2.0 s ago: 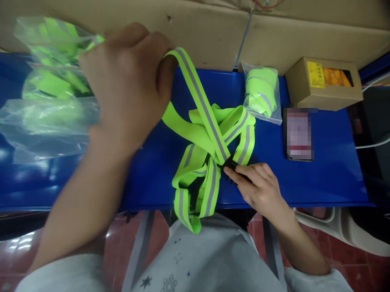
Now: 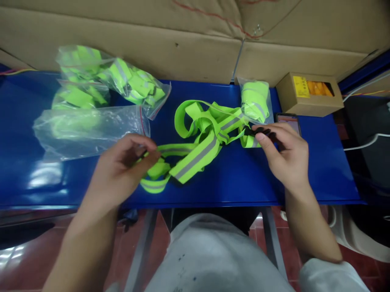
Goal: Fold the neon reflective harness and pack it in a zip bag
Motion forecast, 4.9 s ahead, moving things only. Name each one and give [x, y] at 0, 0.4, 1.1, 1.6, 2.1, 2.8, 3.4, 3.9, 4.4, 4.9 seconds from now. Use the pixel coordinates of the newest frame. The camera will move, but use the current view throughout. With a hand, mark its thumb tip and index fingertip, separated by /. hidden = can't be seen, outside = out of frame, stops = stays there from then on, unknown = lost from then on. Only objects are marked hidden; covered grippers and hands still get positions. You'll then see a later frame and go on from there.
neon green reflective harness: [204, 142] [216, 116] [212, 119] [191, 123] [195, 119] [205, 141] [194, 144] [200, 156] [213, 152] [201, 145]
left hand: [157, 153]/[152, 150] [154, 110]/[160, 110] [162, 154]/[157, 141] [30, 103]/[17, 89] [61, 97]/[33, 85] [223, 220]/[207, 182] [197, 193]/[195, 189] [207, 217]/[218, 218] [203, 228]/[212, 233] [187, 196]/[187, 200]
right hand: [256, 137]/[253, 130] [286, 113]/[281, 113] [267, 124]/[261, 115] [317, 102]/[309, 102] [319, 105]/[319, 94] [218, 199]/[213, 179] [222, 191]/[195, 180] [181, 123]/[177, 89] [205, 90]/[191, 82] [209, 95]/[197, 75]

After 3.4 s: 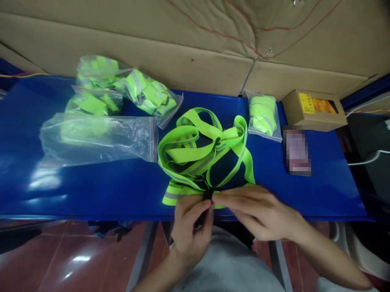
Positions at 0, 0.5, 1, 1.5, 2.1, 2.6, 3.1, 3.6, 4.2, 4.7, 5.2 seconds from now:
neon green reflective harness: [207, 156] [212, 168] [225, 164] [213, 156] [213, 160] [225, 151] [222, 155] [222, 161] [222, 161] [224, 156] [225, 156]
left hand: [207, 206]/[209, 203] [219, 233]/[231, 235] [215, 246]/[224, 251] [197, 209]/[199, 215] [198, 215]/[203, 223] [222, 224]/[231, 230] [218, 224]/[225, 230] [220, 221]/[228, 225] [221, 217]/[229, 219] [199, 137]/[203, 114] [181, 114]/[183, 92]
right hand: [237, 207]/[214, 196] [192, 133]/[190, 100] [217, 102]/[203, 93] [221, 107]/[210, 87] [217, 142]/[209, 124] [228, 56]/[223, 56] [233, 82]/[227, 78] [217, 115]/[210, 107] [233, 125]/[228, 103] [244, 105]/[231, 101] [236, 130]/[231, 133]

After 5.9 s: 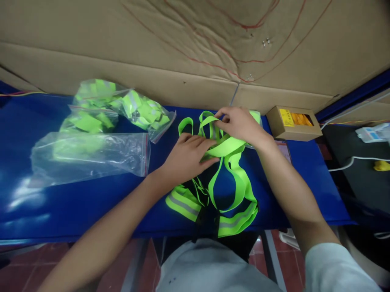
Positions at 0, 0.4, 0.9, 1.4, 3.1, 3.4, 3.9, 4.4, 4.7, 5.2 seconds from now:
neon green reflective harness: [218, 170] [217, 168] [216, 171] [215, 171] [218, 159] [217, 165] [198, 155] [201, 153] [215, 149] [218, 153]
left hand: [214, 154]/[213, 147] [203, 141]/[208, 141] [212, 155]/[208, 147] [203, 134]/[201, 133] [205, 130]/[209, 138] [215, 140]/[211, 127] [174, 106]/[146, 86] [183, 114]/[154, 99] [201, 127]/[197, 116] [213, 204]/[208, 179]
right hand: [217, 124]/[214, 121] [230, 118]/[226, 114] [222, 117]/[218, 114] [221, 132]/[216, 130] [229, 88]/[228, 85] [215, 122]/[200, 111] [238, 145]/[223, 139] [224, 122]/[222, 114] [238, 92]/[243, 82] [236, 110]/[232, 102]

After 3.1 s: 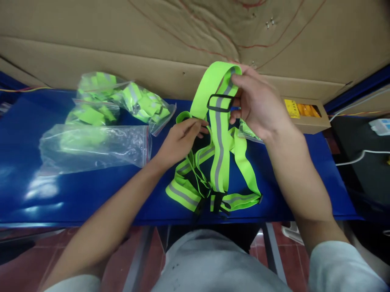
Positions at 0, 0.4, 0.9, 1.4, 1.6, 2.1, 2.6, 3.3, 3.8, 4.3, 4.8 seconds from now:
neon green reflective harness: [216, 150] [215, 155] [198, 147] [199, 144] [213, 139] [216, 143] [211, 147] [205, 151] [204, 151] [200, 153] [195, 158]
left hand: [204, 121]/[208, 130] [213, 129]/[210, 117] [170, 94]/[141, 73] [180, 103]/[151, 88] [199, 117]/[195, 106] [211, 194]/[206, 170] unknown
right hand: [228, 73]/[226, 70] [212, 110]/[197, 99] [239, 138]/[225, 132] [223, 111]/[221, 103] [235, 76]/[241, 65] [236, 99]/[232, 91] [243, 200]/[232, 170] [234, 193]/[228, 169] [234, 188]/[228, 169] [184, 232]/[164, 217] [218, 171]/[217, 155]

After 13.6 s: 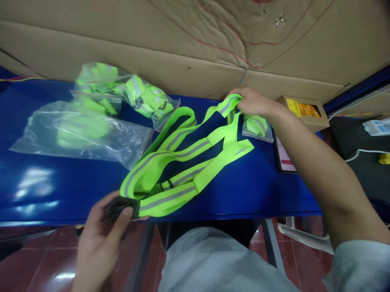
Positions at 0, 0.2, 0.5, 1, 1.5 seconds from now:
neon green reflective harness: [186, 158] [186, 153] [188, 151] [193, 153] [195, 152]
right hand: [238, 106]/[225, 105] [243, 96]/[231, 94] [240, 84]/[231, 80] [210, 98]/[217, 96] [203, 94]/[204, 81]

